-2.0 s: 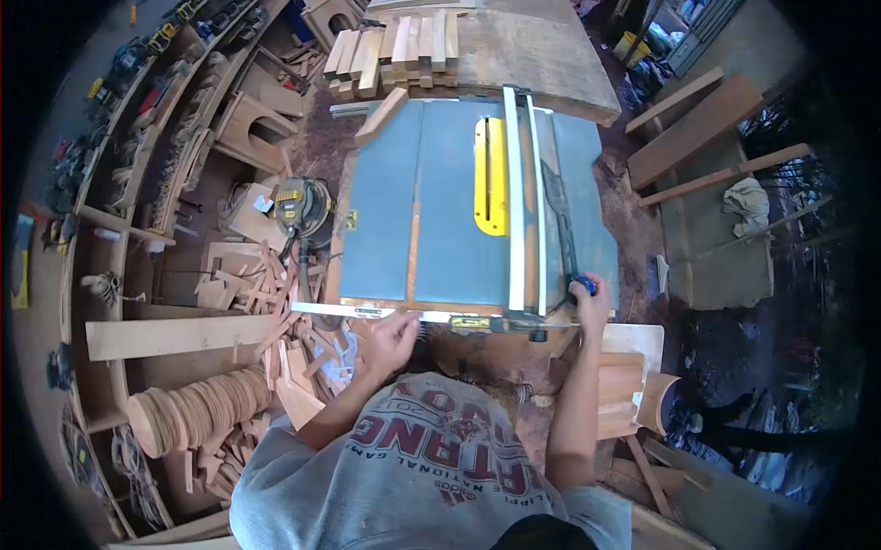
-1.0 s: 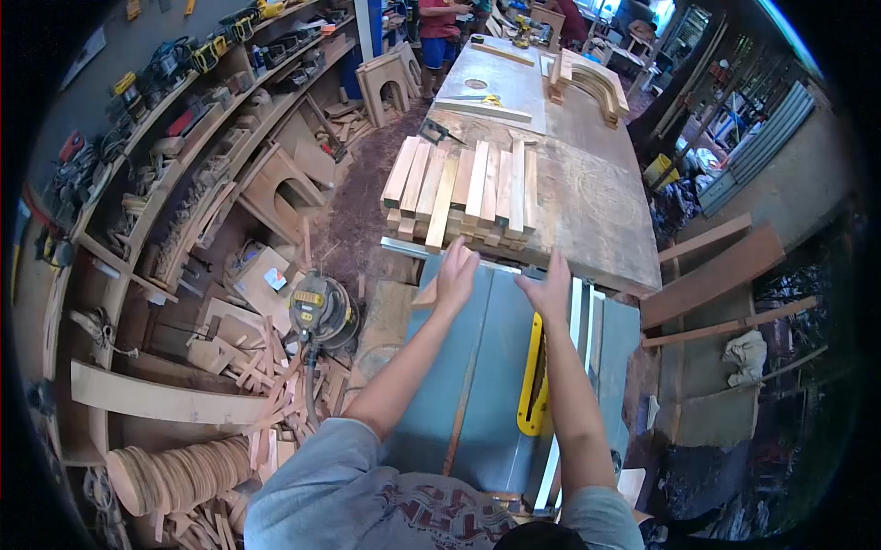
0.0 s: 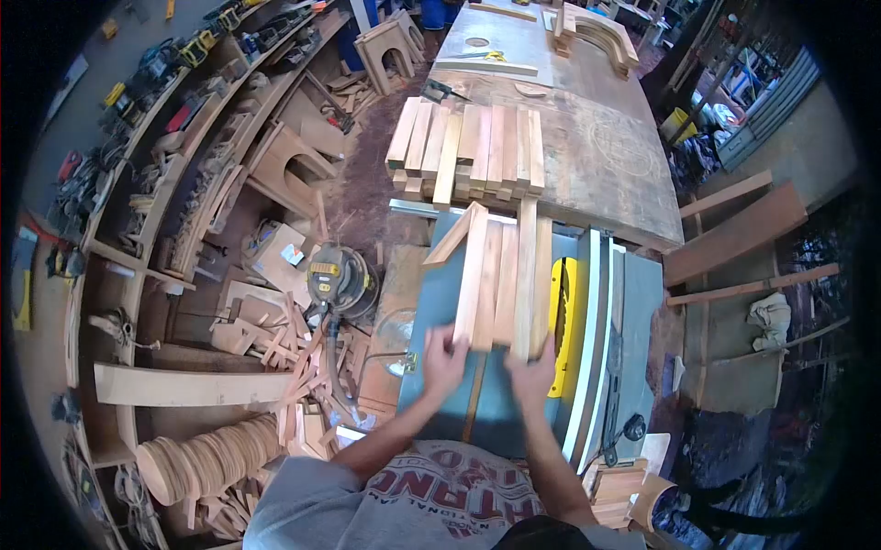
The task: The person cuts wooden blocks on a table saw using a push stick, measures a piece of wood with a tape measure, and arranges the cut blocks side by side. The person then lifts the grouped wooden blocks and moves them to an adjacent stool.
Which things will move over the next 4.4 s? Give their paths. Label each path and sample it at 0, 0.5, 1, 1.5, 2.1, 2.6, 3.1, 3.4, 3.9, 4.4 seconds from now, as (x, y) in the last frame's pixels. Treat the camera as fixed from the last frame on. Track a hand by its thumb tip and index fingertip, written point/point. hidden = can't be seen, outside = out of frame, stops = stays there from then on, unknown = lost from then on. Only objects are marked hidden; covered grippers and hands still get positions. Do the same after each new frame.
yellowish wooden block: (449, 157) (449, 157) (444, 157) (401, 262) (429, 377) (422, 407) (423, 396) (413, 397) stops
pale pink wooden block: (471, 275) (449, 382) (449, 382) (449, 382) (449, 382) (449, 382) (449, 382) (449, 382) (457, 378) (443, 389)
knotty reddish wooden block: (489, 283) (468, 388) stops
short pinkish wooden block: (507, 283) (486, 395) stops
long pale wooden block: (526, 278) (506, 382) stops
tan wooden block: (542, 285) (521, 397) stops
short brown wooden block: (469, 132) (469, 132) (473, 128) (473, 126) (535, 400) (523, 411) (536, 415) stops
left hand: (466, 338)/(458, 331) (456, 289)/(443, 268) (443, 190)/(422, 165) (406, 324)/(379, 291) (433, 425)/(418, 392) (424, 440)/(409, 409) (408, 421)/(404, 404) (408, 419)/(399, 398) stops
right hand: (510, 357)/(549, 331) (511, 305)/(526, 284) (461, 145)/(482, 134) (449, 151)/(463, 135) (522, 454)/(538, 428) (494, 470)/(496, 454) (443, 443)/(437, 423) (435, 461)/(444, 432) (442, 462)/(432, 447) (433, 467)/(433, 458)

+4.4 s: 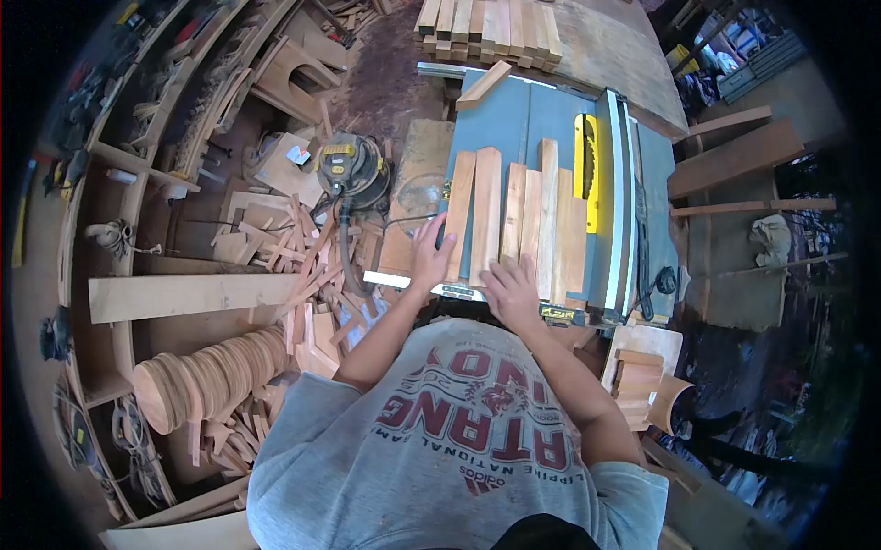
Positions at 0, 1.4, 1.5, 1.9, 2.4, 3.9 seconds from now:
left hand: (452, 236)/(443, 215) (478, 235)/(471, 203) (477, 234)/(470, 203) (486, 243)/(472, 204) (489, 247)/(472, 202) (513, 255)/(508, 213)
right hand: (482, 291)/(483, 276) (481, 284)/(486, 263) (483, 282)/(490, 258) (499, 291)/(509, 257) (507, 291)/(505, 253) (527, 294)/(532, 261)

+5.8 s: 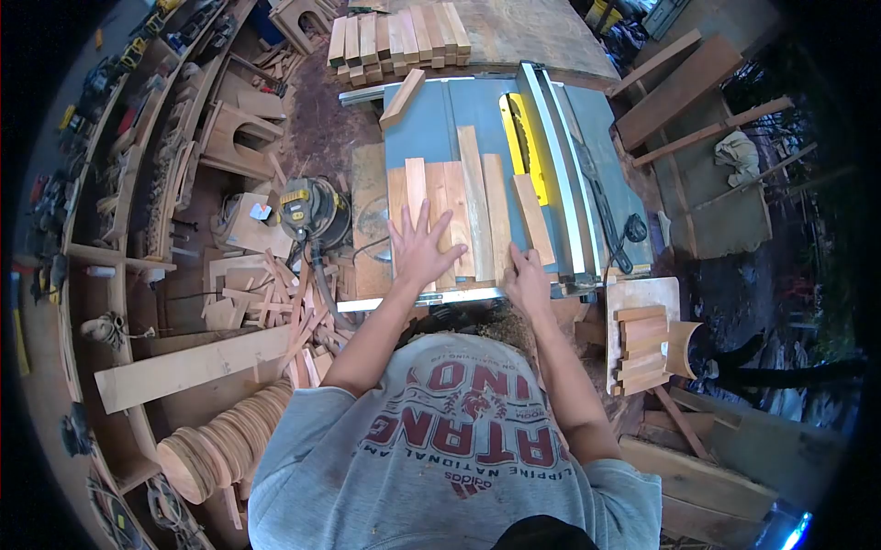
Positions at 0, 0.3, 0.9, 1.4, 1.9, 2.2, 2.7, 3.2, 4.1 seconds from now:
yellowish wooden block: (398, 219) (398, 220) (388, 252) (407, 268) (629, 261) (679, 337) (661, 351) (660, 342) hidden
pale pink wooden block: (417, 221) (417, 221) (409, 250) (424, 269) (631, 270) (681, 351) (663, 360) (662, 350) hidden
knotty reddish wooden block: (439, 224) (439, 224) (429, 255) (444, 267) (639, 285) (681, 365) (661, 369) (660, 359) hidden
short pinkish wooden block: (460, 220) (460, 220) (449, 255) (456, 271) (634, 292) (674, 374) (655, 376) (654, 365) hidden
long pale wooden block: (475, 203) (475, 203) (467, 237) (469, 249) (651, 278) (682, 379) (660, 383) (658, 372) hidden
tan wooden block: (498, 217) (498, 219) (485, 257) (487, 267) (649, 307) (675, 396) (653, 394) (651, 382) hidden
short brown wooden block: (534, 219) (530, 215) (506, 261) (499, 271) (648, 324) (669, 410) (647, 404) (646, 392) hidden
left hand: (464, 249)/(448, 211) (417, 224)/(383, 204) (392, 277)/(381, 255) (402, 303)/(381, 276) (586, 307)/(568, 260) (665, 355)/(668, 330) (649, 357)/(655, 344) (650, 346)/(653, 332) (662, 354)/(658, 342)
right hand: (512, 268)/(515, 248) (530, 239)/(549, 215) (497, 300)/(513, 281) (497, 313)/(518, 284) (641, 366)/(655, 345) (658, 419)/(657, 418) (639, 403)/(641, 409) (640, 390)/(639, 396) (635, 387)/(632, 387)

